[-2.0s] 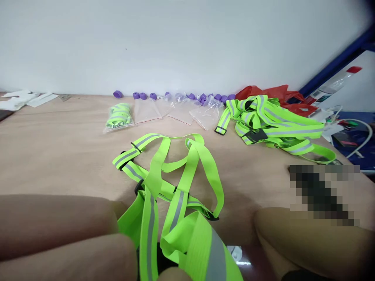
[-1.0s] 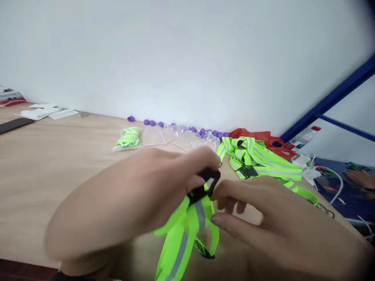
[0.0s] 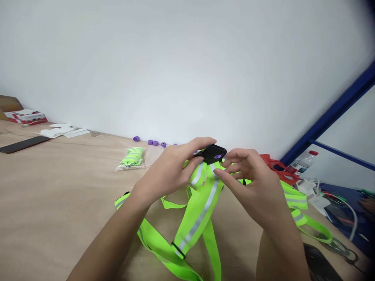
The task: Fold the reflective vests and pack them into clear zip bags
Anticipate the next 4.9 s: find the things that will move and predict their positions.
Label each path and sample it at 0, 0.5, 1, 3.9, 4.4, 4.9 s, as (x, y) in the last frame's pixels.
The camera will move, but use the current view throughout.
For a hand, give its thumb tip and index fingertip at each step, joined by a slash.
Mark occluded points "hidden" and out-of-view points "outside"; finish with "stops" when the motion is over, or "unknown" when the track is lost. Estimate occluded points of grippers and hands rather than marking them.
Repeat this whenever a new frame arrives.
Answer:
neon green reflective strap vest: (193, 215) (198, 210) (204, 199) (212, 173) (200, 160) (186, 172)
left hand: (200, 159)/(218, 144) (210, 166)/(217, 147) (205, 166)/(204, 164) (144, 124)/(140, 128) (129, 107)/(122, 119) (160, 129)/(151, 139)
right hand: (216, 168)/(226, 159) (235, 160)/(236, 155) (236, 160)/(239, 155) unknown

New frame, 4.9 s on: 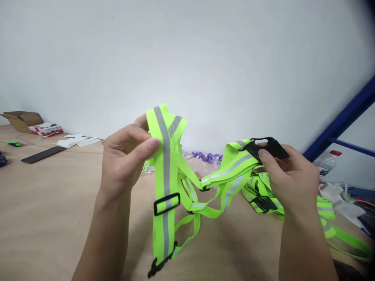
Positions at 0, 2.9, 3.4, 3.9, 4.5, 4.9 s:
neon green reflective strap vest: (190, 180) (198, 213) (213, 253) outside (202, 273) (199, 257)
left hand: (161, 140)/(153, 149) (180, 183)/(174, 186) (204, 234)/(212, 238) (203, 223)/(207, 231) (206, 228)/(201, 235) (195, 221)/(189, 229)

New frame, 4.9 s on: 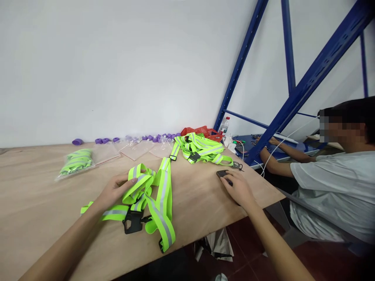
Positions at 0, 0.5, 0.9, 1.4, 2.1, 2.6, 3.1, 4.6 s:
neon green reflective strap vest: (146, 199) (149, 203) (152, 207) (154, 211) (158, 209) (159, 209) (159, 208) (136, 203)
black smartphone: (230, 184) (230, 184) (230, 184) (230, 184) (234, 186) (233, 184) (235, 184) (233, 205)
left hand: (139, 179)/(138, 188) (146, 194)/(152, 197) (152, 212)/(158, 217) (160, 217)/(155, 232) (161, 215)/(158, 231) (166, 216)/(167, 227) (171, 220)/(167, 238) (138, 152)/(134, 173)
right hand: (220, 178)/(219, 180) (172, 199)/(166, 188) (168, 197)/(161, 193) (168, 199)/(159, 190) (230, 193)/(245, 182) (232, 193)/(239, 182) (231, 193)/(236, 184) (146, 214)/(149, 205)

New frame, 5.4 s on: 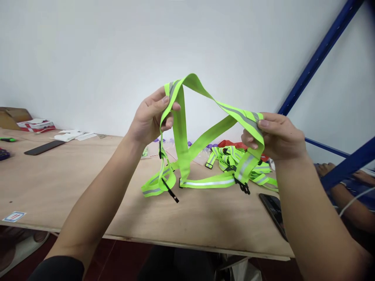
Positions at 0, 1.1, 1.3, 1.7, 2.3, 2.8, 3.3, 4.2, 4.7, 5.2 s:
neon green reflective strap vest: (196, 148) (199, 149) (197, 151) (200, 156) (197, 168) (184, 165) (185, 177) (192, 176) (200, 164) (190, 147)
left hand: (175, 92)/(177, 90) (162, 68)/(156, 88) (174, 79)/(169, 90) (187, 104)/(185, 101) (213, 131)/(209, 126) (198, 104)/(182, 110) (214, 92)/(188, 103) (212, 97)/(210, 112) (189, 81)/(189, 72) (161, 80)/(160, 75)
right hand: (256, 121)/(252, 131) (264, 91)/(259, 105) (254, 92)/(252, 105) (241, 96)/(239, 108) (211, 122)/(211, 133) (231, 95)/(223, 113) (242, 96)/(209, 120) (200, 131)/(206, 135) (240, 106)/(239, 115) (255, 97)/(253, 104)

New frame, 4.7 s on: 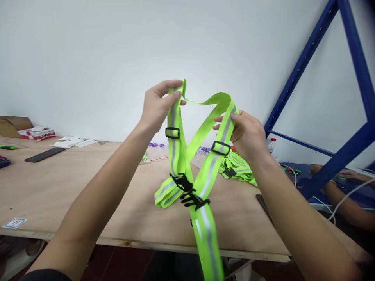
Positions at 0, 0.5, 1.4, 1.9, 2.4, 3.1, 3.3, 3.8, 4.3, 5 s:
neon green reflective strap vest: (196, 164) (188, 149) (190, 145) (181, 161) (178, 176) (180, 168) (181, 180) (176, 209) (172, 211) (175, 202)
left hand: (185, 92)/(185, 85) (161, 91)/(160, 87) (144, 92)/(148, 79) (163, 122)/(164, 110) (174, 141)/(177, 137) (164, 130)/(167, 123) (162, 153)/(167, 145) (163, 189)/(166, 184) (170, 171)/(175, 169) (171, 144)/(171, 141)
right hand: (228, 112)/(229, 120) (241, 104)/(241, 110) (248, 103)/(243, 104) (220, 133)/(218, 130) (206, 156)/(205, 156) (212, 149)/(213, 152) (214, 166)/(216, 165) (210, 198)/(214, 205) (191, 182)/(195, 182) (195, 165)/(198, 166)

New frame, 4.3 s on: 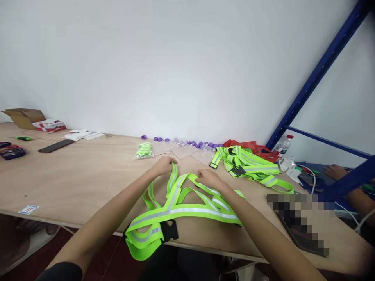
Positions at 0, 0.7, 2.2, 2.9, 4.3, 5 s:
neon green reflective strap vest: (176, 207) (178, 199) (207, 188) (199, 186) (196, 145) (189, 185)
left hand: (175, 167)/(179, 165) (175, 139)/(176, 135) (224, 98)/(214, 107) (217, 151)/(211, 152) (150, 60)/(155, 69) (179, 152)/(181, 146)
right hand: (196, 179)/(200, 179) (201, 162)/(204, 163) (209, 120)/(205, 113) (201, 117)/(202, 111) (293, 94)/(294, 79) (202, 153)/(200, 147)

